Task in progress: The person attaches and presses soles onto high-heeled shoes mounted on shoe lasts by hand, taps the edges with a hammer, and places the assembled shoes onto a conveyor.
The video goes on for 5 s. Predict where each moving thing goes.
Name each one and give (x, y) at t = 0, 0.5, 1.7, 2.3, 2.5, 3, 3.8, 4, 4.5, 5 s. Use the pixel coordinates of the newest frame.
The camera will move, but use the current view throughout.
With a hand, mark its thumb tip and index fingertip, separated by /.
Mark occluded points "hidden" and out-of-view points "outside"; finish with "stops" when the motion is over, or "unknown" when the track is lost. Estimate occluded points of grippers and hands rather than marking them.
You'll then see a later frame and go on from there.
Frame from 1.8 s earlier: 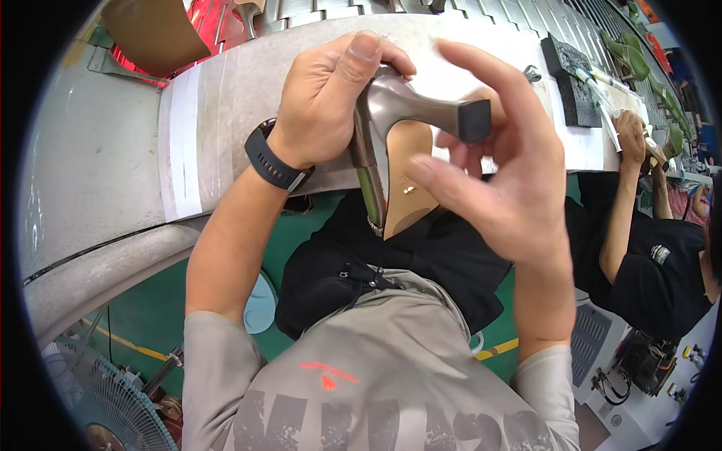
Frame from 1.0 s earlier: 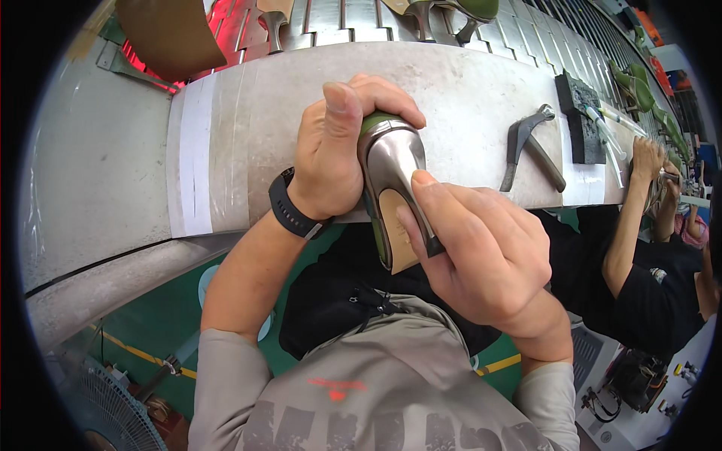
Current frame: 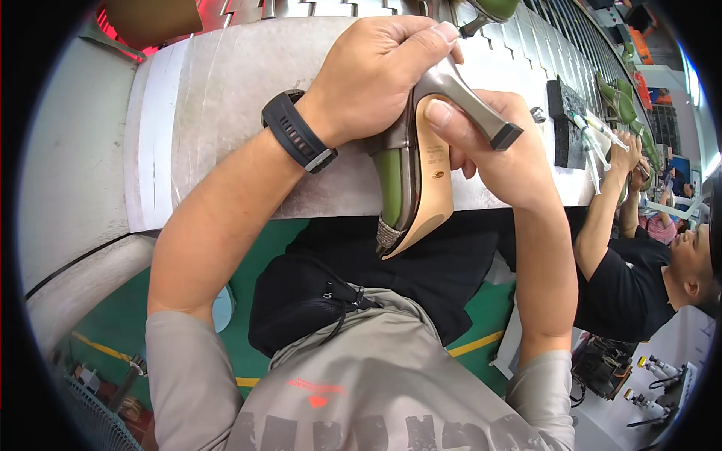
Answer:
green high-heeled shoe on last with silver heel: (420, 147) (420, 151) (428, 157) (407, 148) (395, 152) (403, 144) (484, 141) (478, 136) (477, 110) (443, 237)
left hand: (445, 27)/(452, 58) (450, 23)/(461, 50) (474, 32)/(464, 53) (382, 209)/(355, 156) (385, 194)/(369, 138) (388, 174)/(408, 94) (473, 73)/(474, 69) (470, 63)/(466, 73) (486, 76)/(469, 87) (459, 207)/(442, 192)
right hand: (420, 110)/(434, 136) (433, 151)/(457, 159) (435, 157)/(449, 113) (440, 161)/(458, 98) (424, 173)/(442, 151) (412, 175)/(439, 162) (591, 218)/(541, 170) (588, 164)/(509, 180) (591, 189)/(536, 218) (479, 265)/(450, 244)

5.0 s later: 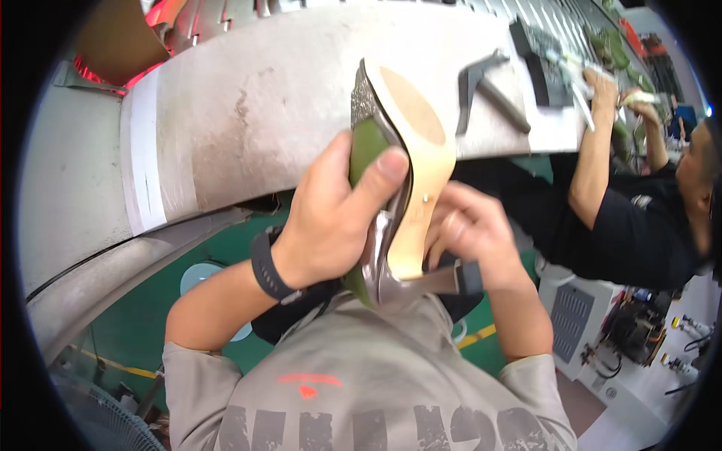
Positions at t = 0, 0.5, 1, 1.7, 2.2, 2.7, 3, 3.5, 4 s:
green high-heeled shoe on last with silver heel: (397, 186) (399, 260) (400, 256) (404, 255) (419, 248) (369, 146) (370, 142) (399, 125) (426, 119)
cobbler's hammer: (485, 88) (485, 88) (485, 88) (485, 88) (485, 88) (485, 88) (485, 88) (482, 76) (520, 132)
left hand: (395, 145)/(395, 144) (409, 262)/(383, 225) (415, 262)/(384, 220) (413, 257)/(386, 223) (435, 268)/(400, 203) (394, 171)/(397, 86) (393, 155)/(390, 90) (416, 138)/(418, 61) (423, 147)/(456, 52)
right hand: (444, 211)/(418, 198) (402, 285)/(388, 280) (404, 285)/(388, 256) (399, 309)/(377, 272) (411, 303)/(382, 245) (430, 145)/(425, 119) (427, 145)/(432, 128) (484, 96)/(480, 61) (526, 126)/(493, 106)

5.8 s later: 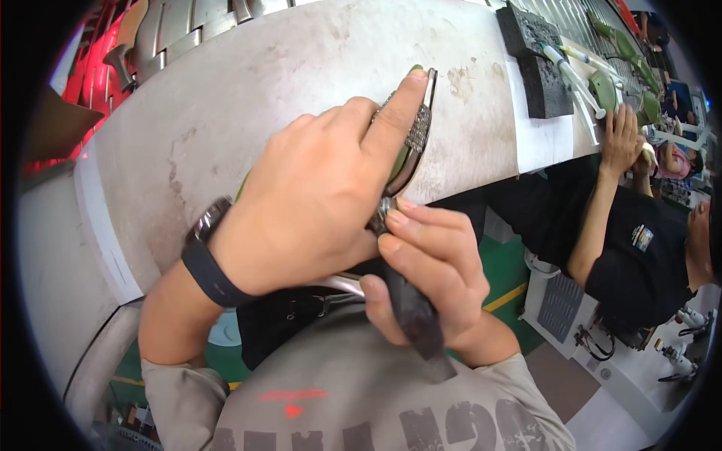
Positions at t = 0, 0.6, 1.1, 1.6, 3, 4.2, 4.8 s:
green high-heeled shoe on last with silver heel: (367, 186) (348, 194) (344, 189) (344, 191) (361, 265) (280, 187) (278, 181)
cobbler's hammer: (412, 299) (400, 305) (407, 296) (496, 261) (583, 417) (470, 286) (434, 308)
left hand: (372, 199)/(412, 69) (375, 179)/(374, 114) (365, 144)/(368, 112) (391, 167)/(371, 96) (479, 263)/(564, 182) (358, 235)/(325, 217) (347, 239)/(324, 231)
right hand: (372, 264)/(387, 230) (360, 289)/(360, 252) (367, 271)/(375, 241) (448, 225)/(466, 188) outside/(585, 393) (437, 299)/(444, 255) (390, 328)/(397, 284)

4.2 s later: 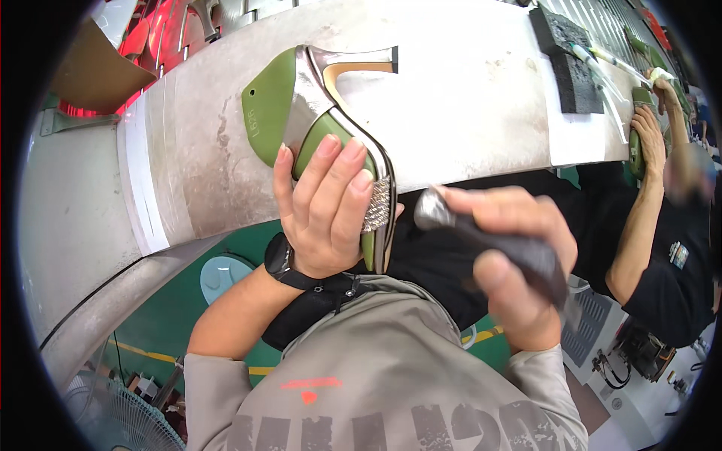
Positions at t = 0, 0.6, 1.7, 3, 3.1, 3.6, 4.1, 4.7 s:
green high-heeled shoe on last with silver heel: (327, 141) (324, 144) (329, 140) (346, 141) (344, 148) (342, 152) (354, 152) outside
cobbler's hammer: (502, 248) (464, 262) (478, 314) (459, 48) (442, 63) (425, 62) (508, 115) (502, 92)
left hand: (395, 200)/(367, 168) (384, 206)/(364, 184) (375, 196)/(374, 180) (349, 197)/(307, 70) (357, 191)/(312, 45) (358, 200)/(316, 55) (351, 191)/(330, 48) outside
right hand: (469, 260)/(478, 209) (419, 287)/(432, 235) (421, 304)/(420, 285) outside outside/(411, 21) outside/(404, 26) (451, 79)/(451, 78) outside

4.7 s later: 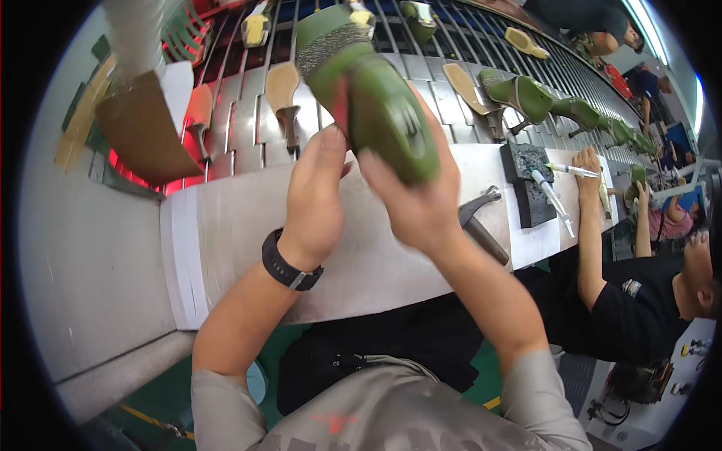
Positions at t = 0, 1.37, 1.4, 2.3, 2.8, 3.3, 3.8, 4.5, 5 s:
green high-heeled shoe on last with silver heel: (367, 96) (361, 79) stops
green lasted shoe upper with rhinestone strap: (419, 20) hidden hidden (287, 195) (275, 201) (294, 204) (282, 203) (331, 296) (321, 352)
tan sole with silver heel: hidden (426, 8) (424, 8) (374, 176) (363, 207) (369, 208) (417, 290) (377, 354) (364, 364)
left hand: (338, 128)/(366, 128) (410, 249)/(403, 228) (411, 251)/(405, 230) (251, 147)/(289, 141) (224, 148)/(256, 135) (223, 151)/(265, 130) (221, 151)/(268, 131) (337, 320)/(341, 231) (359, 426)/(362, 292)
right hand: (361, 158)/(403, 86) (429, 23)/(442, 20) (430, 22)/(442, 19) (375, 163)/(392, 148) (427, 177)/(373, 188) (377, 215)/(379, 241) (469, 337)/(445, 308) (377, 372)/(354, 373) (371, 367)/(352, 372)

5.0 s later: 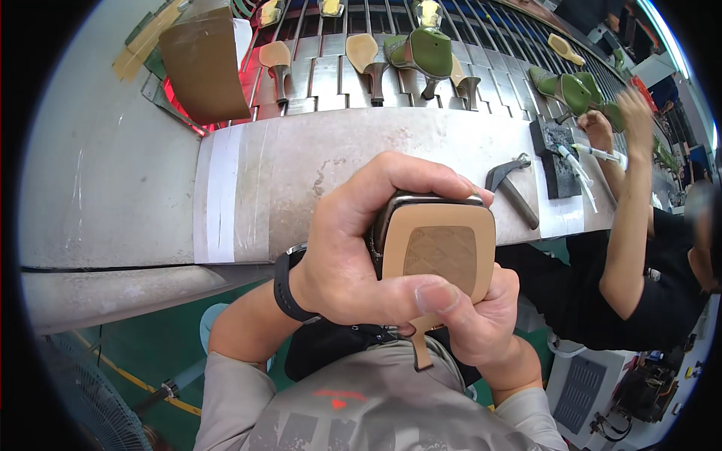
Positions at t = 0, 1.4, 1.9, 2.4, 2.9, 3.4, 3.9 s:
green lasted shoe upper with rhinestone strap: (412, 225) (436, 183) (400, 239) (374, 243) (363, 233) (345, 210) (363, 211)
tan sole with silver heel: (435, 265) (479, 212) (425, 299) (366, 294) (341, 270) (321, 243) (345, 238)
left hand: (438, 319)/(450, 179) (456, 163)/(476, 101) (406, 261)/(404, 233) (384, 238)/(350, 213) (341, 199)/(317, 175) (290, 148)/(283, 146) (318, 141)/(311, 138)
right hand: (433, 282)/(407, 294) (495, 190)/(454, 202) (411, 311)/(404, 320) (371, 323)/(383, 319) (362, 300)/(374, 302) (355, 268)/(387, 275) (380, 260)/(419, 253)

